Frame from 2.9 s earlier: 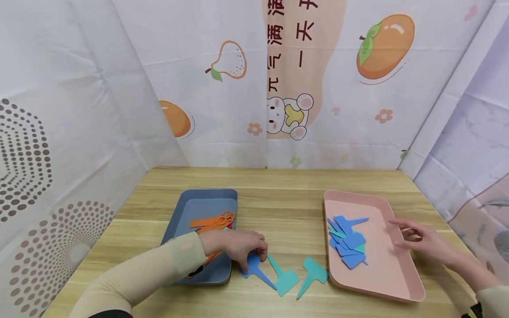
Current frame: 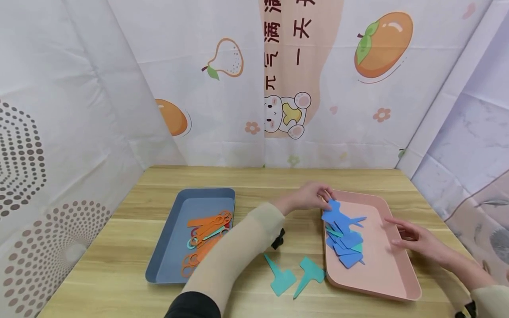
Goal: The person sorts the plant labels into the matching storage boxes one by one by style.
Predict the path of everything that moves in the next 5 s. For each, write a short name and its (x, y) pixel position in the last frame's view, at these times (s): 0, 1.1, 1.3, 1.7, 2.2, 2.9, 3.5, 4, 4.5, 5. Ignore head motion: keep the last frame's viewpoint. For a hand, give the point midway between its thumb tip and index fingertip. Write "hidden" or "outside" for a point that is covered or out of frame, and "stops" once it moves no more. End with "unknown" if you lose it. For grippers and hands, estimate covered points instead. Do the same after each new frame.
blue T-shaped plant label: (337, 219) (339, 230) stops
teal T-shaped plant label: (281, 279) (281, 279) (281, 279) (281, 279) (281, 279) (281, 279) (281, 279) (283, 278) (279, 274) (284, 265)
left hand: (334, 208) (326, 215) (313, 224) (295, 247) (285, 267) (279, 271) (283, 271) (276, 273) (272, 267) (275, 263)

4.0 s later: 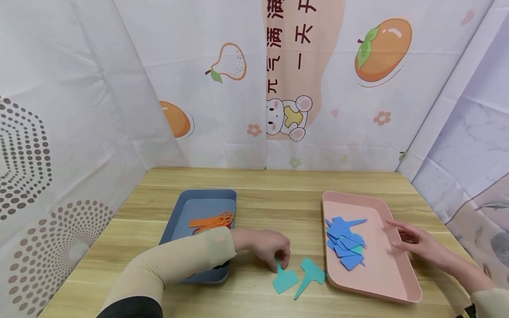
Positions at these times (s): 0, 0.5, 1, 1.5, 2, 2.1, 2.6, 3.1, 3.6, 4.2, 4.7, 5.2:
teal T-shaped plant label: (284, 278) (280, 275) (285, 265) (302, 235) (336, 222) (342, 224) (351, 232) (354, 237) stops
left hand: (277, 274) (273, 268) (276, 264) (293, 236) (328, 222) (335, 224) (344, 228) (348, 227) (321, 234) (307, 266) (306, 270) (303, 268)

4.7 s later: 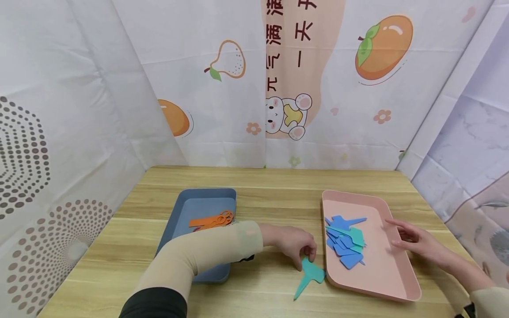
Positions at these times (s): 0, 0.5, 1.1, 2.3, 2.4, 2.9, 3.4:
teal T-shaped plant label: (311, 274) (308, 274) (314, 280) (300, 264) (300, 264) (313, 241) (348, 232)
left hand: (305, 269) (302, 267) (308, 274) (298, 259) (299, 258) (310, 235) (342, 224)

